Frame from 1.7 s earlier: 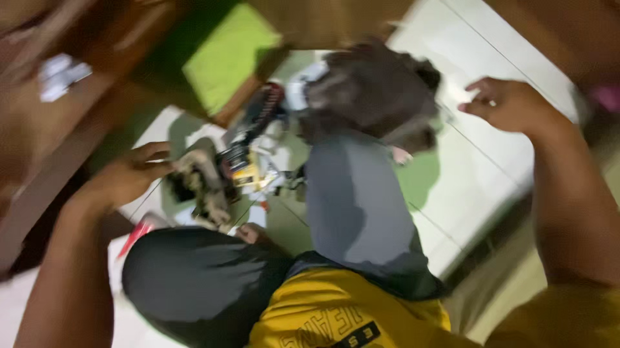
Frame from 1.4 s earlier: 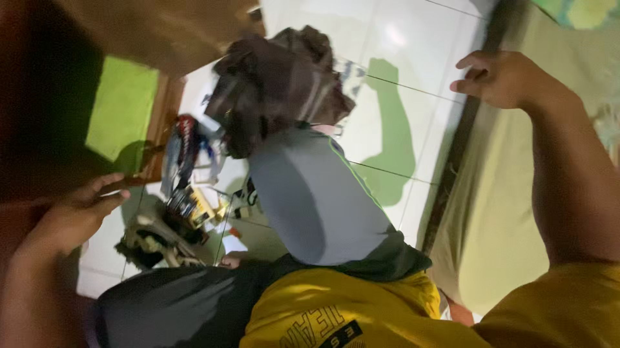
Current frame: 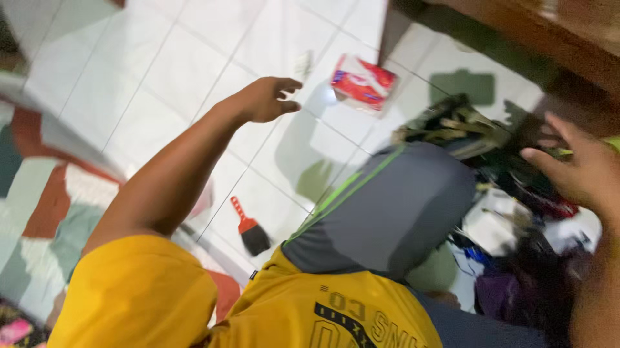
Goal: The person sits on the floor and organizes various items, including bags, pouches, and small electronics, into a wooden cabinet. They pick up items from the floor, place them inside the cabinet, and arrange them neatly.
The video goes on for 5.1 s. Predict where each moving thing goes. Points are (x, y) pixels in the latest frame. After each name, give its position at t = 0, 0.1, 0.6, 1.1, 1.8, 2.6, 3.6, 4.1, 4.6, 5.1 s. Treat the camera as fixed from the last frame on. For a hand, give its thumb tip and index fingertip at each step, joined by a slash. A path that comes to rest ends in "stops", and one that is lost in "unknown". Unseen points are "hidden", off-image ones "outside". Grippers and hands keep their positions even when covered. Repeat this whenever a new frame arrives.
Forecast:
red-handled paintbrush: (248, 228) (248, 228) (248, 228) (225, 190) (426, 51) outside outside outside (487, 48) (390, 83)
left hand: (299, 108)/(301, 86) (279, 115)/(281, 94) (252, 160)/(250, 153) (242, 185)/(235, 184) (392, 100)/(412, 77) (581, 131)/(609, 104) (531, 130)/(557, 107) (538, 129)/(569, 101) (463, 68)/(464, 57) (359, 114)/(364, 111)
right hand: (524, 158)/(551, 120) (512, 144)/(529, 123) (371, 81)/(380, 57) (244, 125)/(244, 100) (411, 91)/(444, 41) outside outside outside (552, 138)/(594, 113) (489, 188)/(500, 182)

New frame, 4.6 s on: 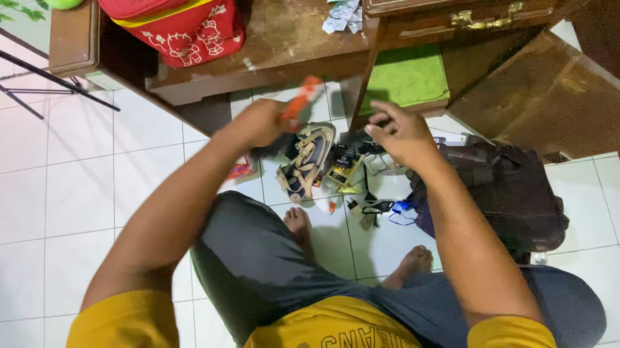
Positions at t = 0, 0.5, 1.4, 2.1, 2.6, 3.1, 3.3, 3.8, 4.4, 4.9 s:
red-handled paintbrush: (289, 118) (264, 160) hidden (263, 175) stops
flat dark brown leather bag: (499, 193) (499, 193) (473, 195) (469, 186) (453, 177) (438, 134) (438, 123) (436, 93) (408, 90) (405, 93)
left hand: (293, 128)/(289, 121) (265, 193)/(267, 187) (353, 144)/(350, 125) (406, 161)/(399, 143) (398, 138)/(388, 123) (390, 117)/(376, 122) (392, 110)/(379, 112) (406, 95)/(378, 74) (403, 127)/(393, 84) (395, 118)/(367, 87)
right hand: (369, 130)/(375, 103) (381, 171)/(384, 163) (518, 192)/(532, 196) (507, 186)/(505, 184) (499, 164)/(461, 170) (506, 159)/(488, 154) (490, 152)/(484, 149) (479, 115)/(466, 120) (446, 82)/(441, 83) (431, 83)/(431, 84)

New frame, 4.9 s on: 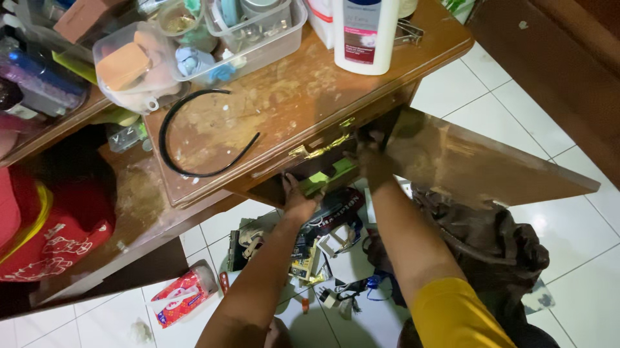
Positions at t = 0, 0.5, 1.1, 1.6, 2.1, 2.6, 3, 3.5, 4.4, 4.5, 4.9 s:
crumpled soft brown bag: (470, 246) (470, 246) (434, 234) (438, 237) (425, 248) (427, 255) (427, 253) (425, 242) (368, 217) (349, 206) (331, 158)
left hand: (323, 193)/(286, 173) (333, 227)/(308, 188) (350, 250)/(325, 215) (377, 265)/(363, 236) (403, 272)/(401, 275) (408, 276)/(409, 278) (405, 276)/(407, 273) (388, 254)/(394, 249) (315, 238)/(319, 224) (304, 233)/(308, 217) (303, 176)/(298, 167)
right hand: (351, 138)/(353, 136) (346, 182)/(345, 175) (456, 245)/(467, 221) (487, 233)/(507, 221) (466, 257)/(473, 264) (478, 191)/(490, 186) (501, 202)/(517, 198) (483, 222)/(486, 225) (433, 222)/(436, 214) (405, 210)/(408, 202) (365, 158)/(369, 149)

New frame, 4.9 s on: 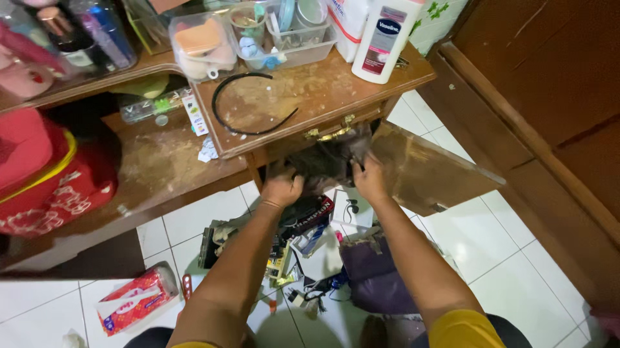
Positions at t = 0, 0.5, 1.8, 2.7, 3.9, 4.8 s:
crumpled soft brown bag: (325, 162) (314, 174) (309, 169) (305, 162) stops
soft purple bag: (383, 280) (383, 280) (383, 280) (408, 279) (392, 273) (391, 255)
dark purple wallet with patterned trim: (366, 253) hidden hidden (381, 251) (323, 234) (310, 245)
left hand: (301, 175)/(296, 168) (287, 161)/(278, 158) (315, 213)/(301, 181) (357, 279)/(339, 242) (298, 238)/(295, 232) (299, 234)/(281, 223)
right hand: (355, 162)/(358, 156) (340, 141)/(345, 130) (325, 200)/(329, 168) (435, 258)/(439, 255) (401, 243)/(418, 241) (422, 253)/(427, 260)

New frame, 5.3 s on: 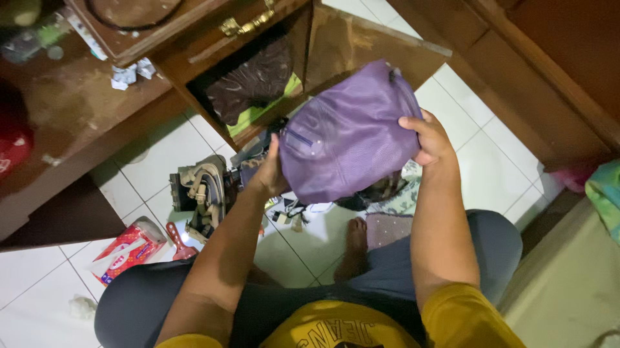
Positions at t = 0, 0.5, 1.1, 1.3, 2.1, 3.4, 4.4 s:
soft purple bag: (351, 132) (305, 130) (273, 101) (254, 78) (252, 91) hidden hidden
beige handbag with brown handles: (386, 187) (386, 187) (386, 187) (386, 187) (386, 187) (360, 167) (340, 168)
left hand: (271, 135)/(303, 145) (264, 133)/(279, 131) (237, 120)/(243, 111) (229, 107)/(237, 99) (251, 100)/(231, 84) (289, 178)/(262, 151) (292, 186)/(277, 172)
right hand: (402, 122)/(394, 106) (348, 151)/(343, 139) (318, 99)/(325, 75) (296, 56)/(298, 32) (245, 59)/(250, 47) (377, 176)/(387, 180) (352, 167)/(353, 172)

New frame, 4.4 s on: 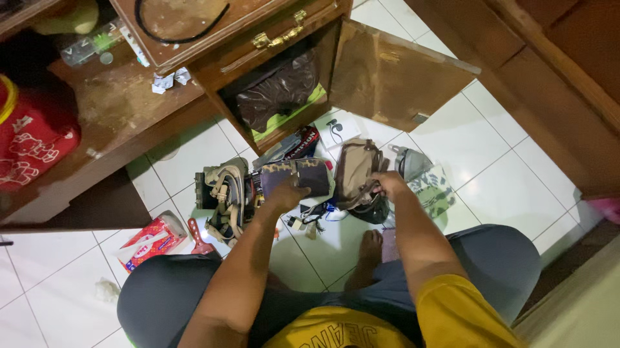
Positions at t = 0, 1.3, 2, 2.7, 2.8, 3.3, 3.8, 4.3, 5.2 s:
dark purple wallet with patterned trim: (295, 179) (292, 191) (295, 183) (298, 179) (298, 176) (295, 178) (295, 180) stops
beige handbag with brown handles: (358, 174) (283, 128) (271, 98) (282, 78) (282, 78) (282, 78) (282, 78) (282, 78) hidden
gray zip pouch: (412, 162) (412, 162) (412, 162) (412, 162) (412, 162) (412, 162) (413, 176) (396, 162) (297, 116)
left hand: (310, 189)/(296, 174) (236, 144)/(260, 141) (240, 153)/(257, 155) (255, 161)/(263, 167) (256, 155)/(267, 164) (292, 154)/(299, 160) (296, 160)/(301, 165) (316, 172)/(308, 168) (270, 130)/(265, 117)
right hand: (371, 175)/(371, 180) (312, 147)/(310, 143) (270, 36)/(273, 29) (328, 119)/(331, 111) (348, 140)/(349, 136) (394, 186)/(404, 181) (398, 200)/(409, 198) (396, 166)/(400, 173) (311, 131)/(307, 120)

